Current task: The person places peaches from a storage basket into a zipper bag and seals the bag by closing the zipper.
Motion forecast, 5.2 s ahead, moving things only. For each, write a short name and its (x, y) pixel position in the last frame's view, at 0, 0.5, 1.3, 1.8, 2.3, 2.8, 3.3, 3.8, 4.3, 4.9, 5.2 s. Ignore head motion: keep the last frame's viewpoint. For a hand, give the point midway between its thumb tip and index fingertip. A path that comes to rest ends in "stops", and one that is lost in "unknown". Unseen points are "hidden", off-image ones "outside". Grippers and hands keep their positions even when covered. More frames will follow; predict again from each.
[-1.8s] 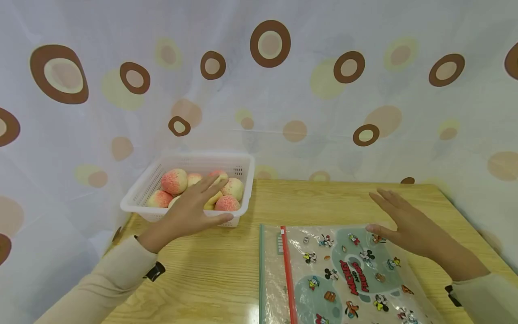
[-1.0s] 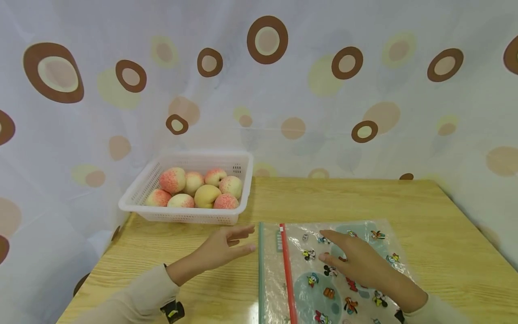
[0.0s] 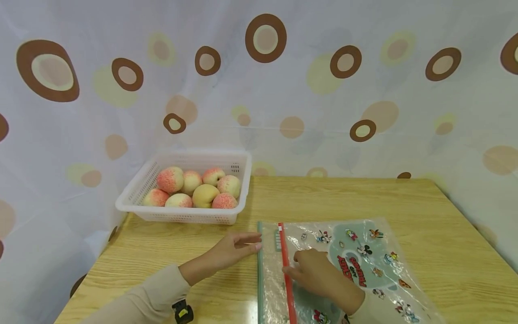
left hand: (268, 236) (268, 237) (269, 238) (275, 236) (287, 245) (296, 252) (295, 249) (291, 248) stops
right hand: (294, 266) (290, 265) (302, 261) (303, 263) (305, 261) (306, 260) (310, 254) (331, 249) (358, 249) (350, 245) (329, 242)

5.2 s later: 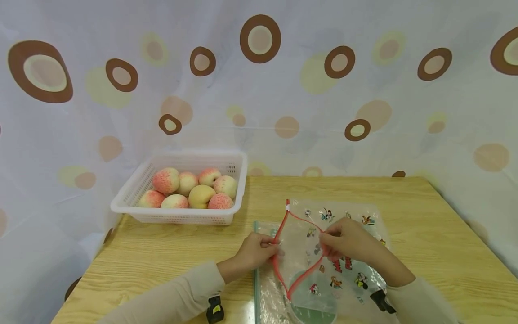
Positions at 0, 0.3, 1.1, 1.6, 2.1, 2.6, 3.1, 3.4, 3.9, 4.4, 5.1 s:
clear cartoon-print bag with red zipper: (338, 261) (334, 264) (335, 265) (345, 267) stops
pink and cream peach: (166, 181) (166, 181) (166, 181) (166, 181) (166, 181) (166, 181) (168, 181) (169, 180) (169, 180) (173, 167) (252, 199)
left hand: (286, 244) (285, 243) (263, 217) (237, 174) (203, 147) (187, 156) (182, 173) (182, 182) (183, 178) (185, 165) (259, 197)
right hand: (325, 241) (318, 241) (316, 243) stops

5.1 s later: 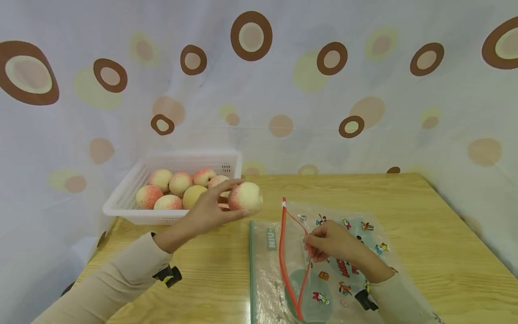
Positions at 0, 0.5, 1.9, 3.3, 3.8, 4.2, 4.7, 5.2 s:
pink and cream peach: (245, 199) (287, 256) (308, 274) stops
yellow peach: (194, 197) (194, 197) (194, 197) hidden (196, 196) (197, 196) (197, 187) (211, 174)
left hand: (253, 196) (296, 250) (307, 261) (222, 185) (210, 191) (211, 192) (207, 184) (220, 173)

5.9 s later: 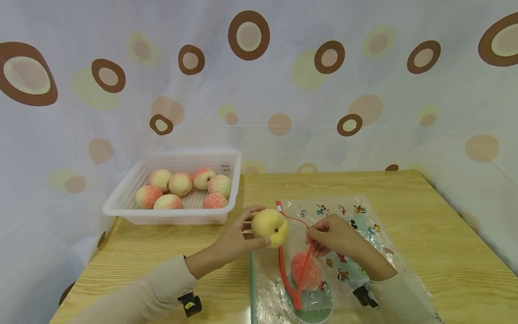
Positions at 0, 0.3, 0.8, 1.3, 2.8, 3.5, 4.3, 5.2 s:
clear cartoon-print bag with red zipper: (343, 258) (344, 259) (345, 260) (346, 261) (346, 262) (368, 251) (369, 250) (351, 252)
pink and cream peach: (307, 271) (307, 271) (307, 271) (307, 271) (307, 271) (361, 267) hidden hidden
yellow peach: (270, 229) (280, 234) (288, 236) (293, 234) (305, 239) (359, 234) hidden hidden
left hand: (273, 220) (281, 227) (288, 228) (290, 223) (288, 249) (325, 224) (303, 235) (281, 238)
right hand: (311, 236) (311, 235) (312, 234) (312, 231) (314, 229) (377, 199) (355, 204) (307, 231)

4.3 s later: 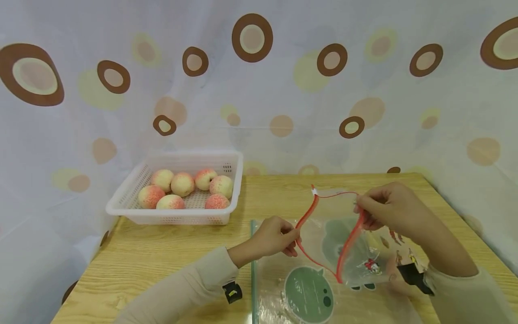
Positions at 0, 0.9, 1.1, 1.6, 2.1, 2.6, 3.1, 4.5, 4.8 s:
clear cartoon-print bag with red zipper: (371, 252) (353, 254) stops
pink and cream peach: (217, 202) (217, 202) (217, 202) (217, 202) (217, 202) (218, 201) (217, 200) (280, 248) (288, 256)
left hand: (305, 236) (283, 239) (278, 231) (253, 198) (227, 189) (227, 202) (227, 197) (285, 240) (293, 247)
right hand: (357, 205) (309, 232) (308, 232) (309, 233) (309, 232) (310, 232) (311, 231) (312, 227) (312, 227)

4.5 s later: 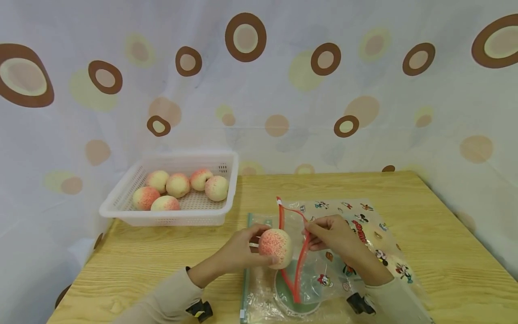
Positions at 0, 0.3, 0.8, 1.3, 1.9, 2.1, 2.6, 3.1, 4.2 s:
pink and cream peach: (275, 248) (283, 256) (291, 260) (302, 268) stops
left hand: (281, 240) (289, 247) (297, 253) (302, 256) (298, 253) (291, 242) (256, 197) (233, 179) (233, 188)

